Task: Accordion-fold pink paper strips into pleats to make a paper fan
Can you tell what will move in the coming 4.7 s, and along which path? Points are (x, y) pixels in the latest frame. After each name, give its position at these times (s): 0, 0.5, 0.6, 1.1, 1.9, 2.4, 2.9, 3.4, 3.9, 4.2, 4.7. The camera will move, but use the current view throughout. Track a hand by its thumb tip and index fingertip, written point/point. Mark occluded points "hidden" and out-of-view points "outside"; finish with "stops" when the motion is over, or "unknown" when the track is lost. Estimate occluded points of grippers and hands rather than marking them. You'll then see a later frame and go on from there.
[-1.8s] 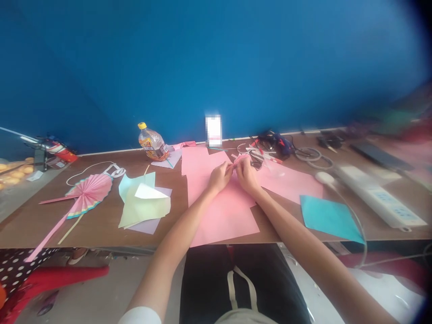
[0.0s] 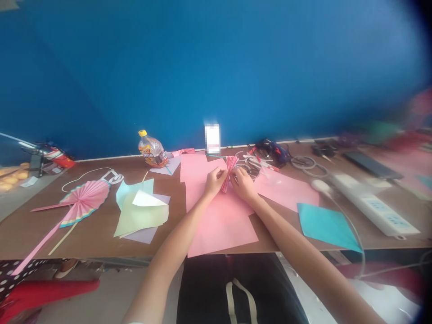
right hand: (232, 175)/(230, 176) (233, 175)/(230, 172) (233, 174)/(230, 173) (231, 175)/(231, 173) (234, 174)/(232, 173) (237, 173)/(234, 174) (235, 175)/(235, 175) (240, 171)/(235, 171) (238, 170)/(235, 165) (237, 171)/(233, 167) (239, 173)/(230, 170)

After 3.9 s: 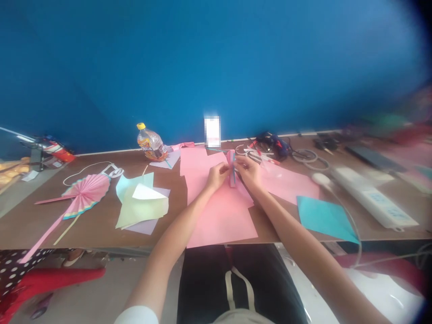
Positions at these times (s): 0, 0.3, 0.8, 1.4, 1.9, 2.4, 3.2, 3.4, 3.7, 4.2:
right hand: (237, 164)/(235, 159) (237, 165)/(233, 161) (238, 167)/(230, 164) (237, 169)/(229, 166) (237, 166)/(236, 161) (242, 164)/(243, 161) (239, 165)/(234, 164) (238, 166)/(232, 165) (238, 165)/(236, 163) (237, 164)/(237, 162)

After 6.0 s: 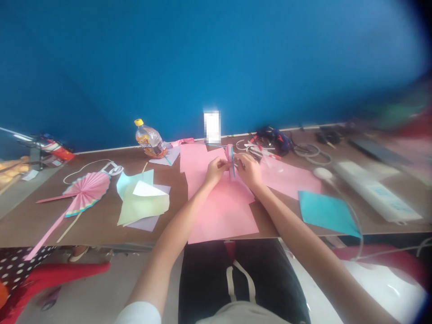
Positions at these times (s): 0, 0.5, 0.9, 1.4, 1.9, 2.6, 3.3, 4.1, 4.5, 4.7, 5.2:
right hand: (240, 161)/(233, 158) (236, 163)/(233, 161) (237, 162)/(233, 162) (237, 161)/(233, 160) (235, 161)/(232, 161) (233, 164)/(240, 149) (234, 164)/(239, 149) (235, 165)/(240, 149) (237, 166)/(239, 150) (237, 167)/(239, 150) (239, 166)/(237, 153)

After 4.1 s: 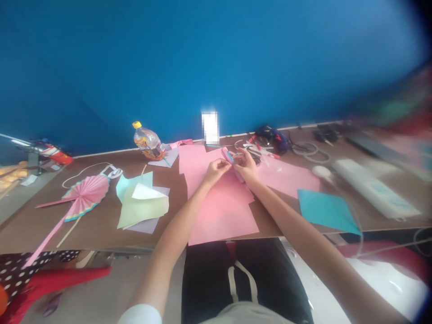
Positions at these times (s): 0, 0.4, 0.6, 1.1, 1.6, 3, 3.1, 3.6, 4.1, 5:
right hand: (234, 165)/(238, 149) (235, 167)/(238, 150) (235, 167)/(237, 151) (237, 166)/(235, 153) (236, 164)/(235, 155) (235, 165)/(231, 164) (235, 165)/(231, 163) (234, 165)/(230, 165) (234, 166)/(229, 165) (231, 167)/(230, 155)

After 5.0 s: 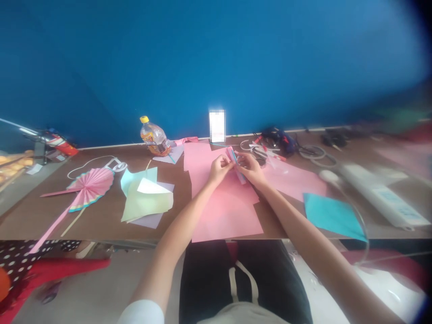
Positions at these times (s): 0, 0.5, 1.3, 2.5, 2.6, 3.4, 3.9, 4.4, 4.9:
left hand: (235, 162)/(227, 164) (235, 162)/(227, 164) (237, 163)/(228, 164) (236, 162)/(232, 161) (236, 161)/(231, 160) (234, 164)/(236, 164) (233, 163)/(233, 164) (234, 162)/(233, 164) (233, 160)/(223, 152)

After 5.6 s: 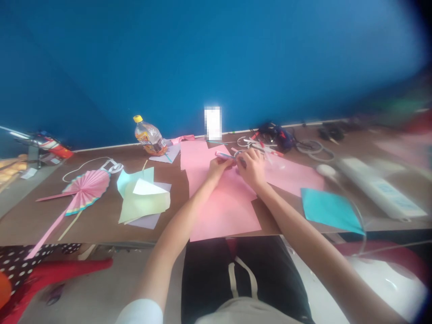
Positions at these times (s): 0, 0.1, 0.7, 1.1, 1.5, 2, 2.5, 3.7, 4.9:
right hand: (240, 159)/(237, 160) (239, 160)/(235, 161) (237, 160)/(233, 160) (238, 160)/(236, 160) (236, 161)/(236, 161) (240, 164)/(236, 160) (240, 160)/(239, 161) (239, 159)/(241, 162) (244, 157)/(247, 159)

